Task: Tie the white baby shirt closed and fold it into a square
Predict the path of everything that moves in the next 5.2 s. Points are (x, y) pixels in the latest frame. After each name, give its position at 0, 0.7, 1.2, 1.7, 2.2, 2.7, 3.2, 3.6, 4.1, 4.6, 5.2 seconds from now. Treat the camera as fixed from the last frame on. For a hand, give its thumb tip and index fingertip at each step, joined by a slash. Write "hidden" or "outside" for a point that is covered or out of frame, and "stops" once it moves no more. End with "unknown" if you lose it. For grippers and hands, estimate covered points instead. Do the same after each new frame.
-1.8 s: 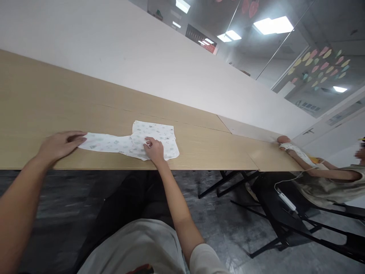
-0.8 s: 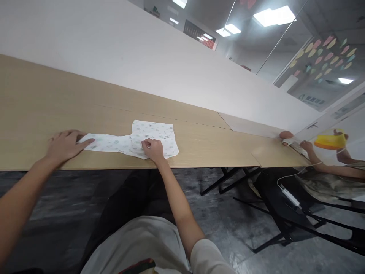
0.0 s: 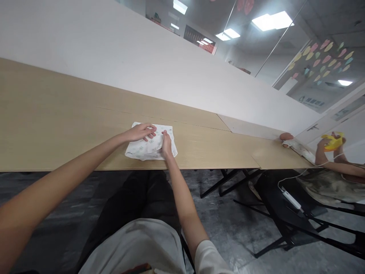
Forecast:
left hand: (156, 131)/(156, 131) (140, 146)/(143, 141) (141, 148)/(144, 141) (129, 158)/(132, 152) (131, 152)/(131, 153) (129, 129)/(132, 131) unknown
right hand: (159, 133)/(159, 132) (166, 143)/(162, 140) (167, 144)/(164, 142) (180, 152)/(175, 149) (177, 152)/(172, 151) (176, 137)/(173, 138) (174, 135)/(173, 132) (174, 135)/(177, 131) (172, 136)/(172, 132) (172, 137)/(170, 133) (171, 136)/(170, 135)

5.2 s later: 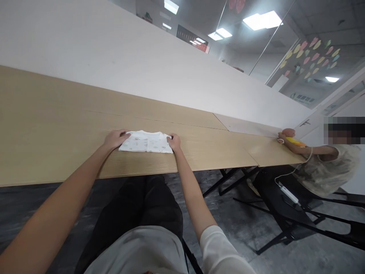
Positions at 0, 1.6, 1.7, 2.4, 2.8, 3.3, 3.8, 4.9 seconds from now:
white patterned baby shirt: (147, 142) (150, 133) (151, 139) (149, 149) stops
left hand: (130, 134)/(129, 132) (130, 103)/(124, 100) (131, 114)/(125, 113) (101, 130)/(99, 127) (150, 136)/(151, 135) stops
right hand: (168, 138)/(167, 137) (175, 107)/(181, 111) (172, 115)/(179, 118) (192, 139)/(193, 136) (154, 134)/(152, 135) (153, 136)/(153, 136) (154, 136)/(152, 138) (155, 136)/(152, 133)

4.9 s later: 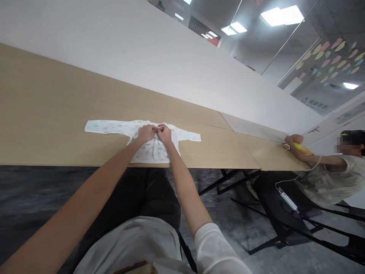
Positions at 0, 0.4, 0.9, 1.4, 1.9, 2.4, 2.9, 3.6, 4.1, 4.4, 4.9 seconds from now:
left hand: (155, 130)/(157, 131) (156, 135)/(155, 136) (155, 135)/(155, 135) (155, 135)/(157, 135) (158, 135)/(157, 137) (154, 145)/(155, 145) (156, 144)/(157, 144) (154, 144)/(156, 143) (156, 133)/(159, 135) (155, 130)/(157, 128) (156, 130)/(158, 127)
right hand: (160, 129)/(157, 126) (164, 128)/(163, 125) (160, 136)/(158, 138) (158, 134)/(157, 136) (161, 135)/(159, 132) (158, 146)/(157, 146) (160, 145)/(156, 148) (167, 146)/(164, 141) (160, 128)/(159, 132) (163, 130)/(160, 129) (163, 130)/(160, 128)

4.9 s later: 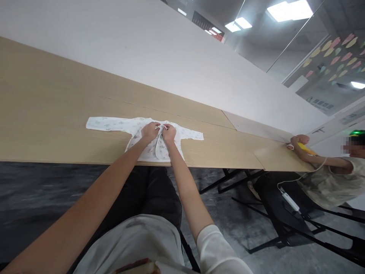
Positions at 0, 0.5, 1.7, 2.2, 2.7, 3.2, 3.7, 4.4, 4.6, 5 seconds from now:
left hand: (158, 128)/(160, 124) (157, 127)/(159, 126) (158, 126)/(159, 125) (160, 126)/(160, 126) (158, 126)/(159, 126) (153, 129)/(156, 128) (156, 133)/(158, 133) stops
right hand: (165, 128)/(162, 126) (163, 127)/(160, 126) (165, 127)/(158, 125) (162, 128)/(160, 124) (164, 128)/(162, 123) (162, 129)/(158, 130) (158, 134)/(157, 131) (162, 132)/(159, 129) (161, 133)/(161, 125) (160, 133)/(162, 126)

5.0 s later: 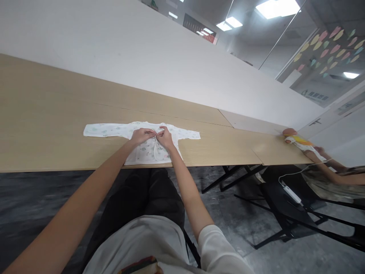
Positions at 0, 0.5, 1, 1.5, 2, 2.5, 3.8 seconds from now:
left hand: (156, 133)/(155, 134) (152, 135)/(154, 134) (154, 137)/(156, 136) (156, 144)/(158, 145) (156, 144)/(157, 145) (157, 143)/(155, 140) (155, 146)/(158, 142)
right hand: (157, 136)/(159, 128) (158, 136)/(158, 131) (157, 136)/(154, 138) (157, 145)/(157, 147) (159, 143)/(158, 147) stops

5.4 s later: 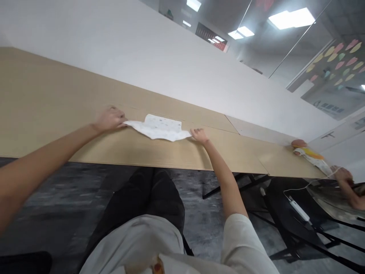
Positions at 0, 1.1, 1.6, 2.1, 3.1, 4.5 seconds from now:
left hand: (130, 123)/(126, 123) (111, 127)/(107, 122) (112, 128)/(108, 123) (111, 127)/(108, 122) (111, 128)/(106, 123) (115, 117)/(106, 108)
right hand: (194, 132)/(192, 131) (211, 143)/(208, 142) (196, 128)/(193, 125) (161, 136)/(159, 130) (152, 137)/(151, 135) (182, 150)/(177, 148)

